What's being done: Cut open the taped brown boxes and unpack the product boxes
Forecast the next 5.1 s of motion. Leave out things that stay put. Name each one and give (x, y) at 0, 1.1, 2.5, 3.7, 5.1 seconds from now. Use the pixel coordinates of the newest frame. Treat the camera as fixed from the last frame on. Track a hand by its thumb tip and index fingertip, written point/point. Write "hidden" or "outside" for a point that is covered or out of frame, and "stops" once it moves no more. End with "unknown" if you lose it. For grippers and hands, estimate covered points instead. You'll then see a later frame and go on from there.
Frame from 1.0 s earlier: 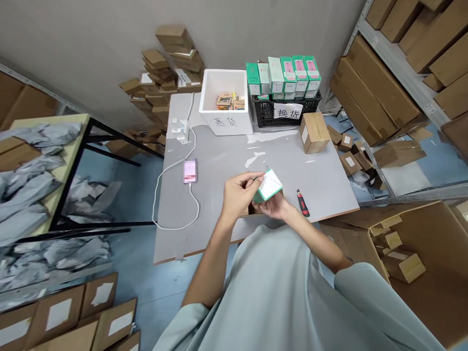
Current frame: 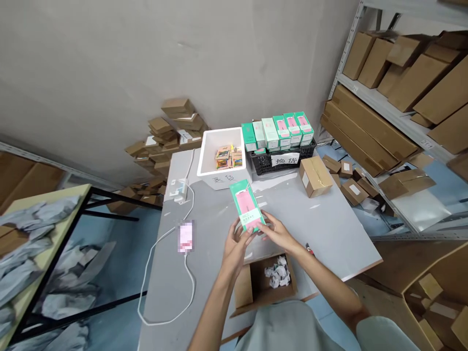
green and white product box: (247, 205) (255, 128) (253, 134) stops
open brown box with crumpled paper: (265, 281) (265, 281) (247, 319) (245, 299) outside
left hand: (251, 226)/(242, 217) (260, 149)/(255, 143) outside/(217, 342) (203, 323)/(217, 306) outside
right hand: (256, 224)/(257, 211) (261, 144)/(263, 142) (267, 305)/(264, 301) (252, 291)/(254, 279) outside

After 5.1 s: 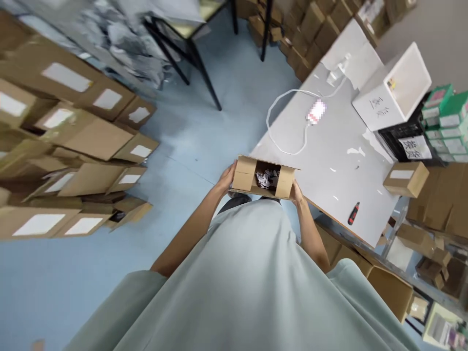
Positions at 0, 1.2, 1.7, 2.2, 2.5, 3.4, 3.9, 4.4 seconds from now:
open brown box with crumpled paper: (264, 178) outside outside outside outside hidden hidden hidden
right hand: (290, 175)/(280, 175) outside outside outside outside (264, 243)/(268, 226) (350, 270)/(343, 258) (377, 307)/(369, 295)

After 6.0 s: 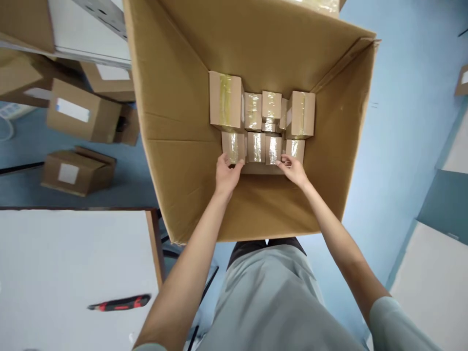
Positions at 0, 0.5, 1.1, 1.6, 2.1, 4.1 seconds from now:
taped brown box: (226, 100) (221, 99) (245, 160) hidden outside hidden
right hand: (272, 162)/(275, 156) (231, 129)/(239, 126) (261, 185)/(274, 152) outside outside (281, 164)/(297, 159)

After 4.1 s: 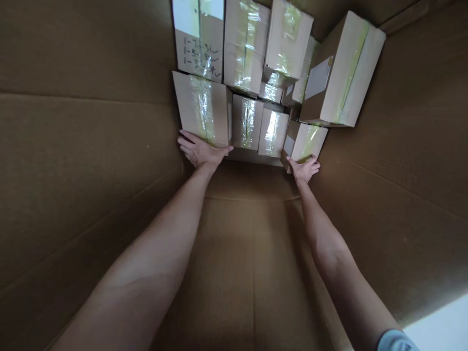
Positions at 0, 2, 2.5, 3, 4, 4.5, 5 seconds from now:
taped brown box: (203, 109) hidden outside outside stops
taped brown box with blue-marked label: (288, 41) (288, 41) (288, 41) (288, 41) (288, 41) (291, 58) (286, 284)

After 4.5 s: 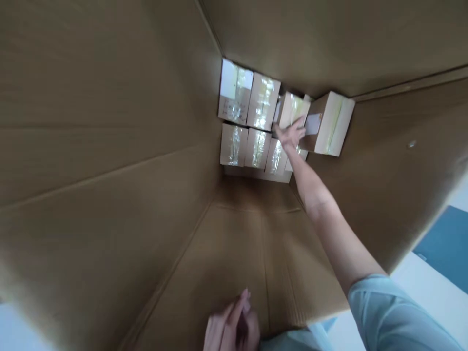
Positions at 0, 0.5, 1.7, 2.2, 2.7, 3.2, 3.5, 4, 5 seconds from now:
taped brown box with blue-marked label: (292, 112) (294, 258) hidden outside outside outside hidden hidden hidden
left hand: (243, 306)/(245, 293) (245, 307)/(255, 284) unknown
right hand: (274, 120)/(302, 116) (293, 275)/(327, 232) unknown

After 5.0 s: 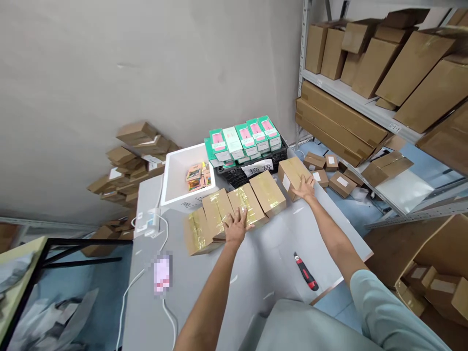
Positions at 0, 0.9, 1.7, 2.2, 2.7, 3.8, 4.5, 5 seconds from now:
long taped brown box with white label: (295, 177) (285, 274) (250, 305) (246, 302) (255, 295) (251, 305) (255, 293) (253, 296)
left hand: (253, 222)/(246, 209) (214, 323)/(219, 304) (241, 347)/(227, 314) (242, 332)/(237, 320) (242, 319)/(242, 310) (227, 324)/(229, 314) (235, 329)/(233, 319) (248, 328)/(240, 311)
right hand: (291, 191)/(303, 176) (296, 304)/(308, 268) (283, 324)/(286, 277) (267, 314)/(270, 287) (277, 289)/(280, 285) (278, 290)/(279, 280) (292, 281)/(290, 272) (276, 303)/(276, 278)

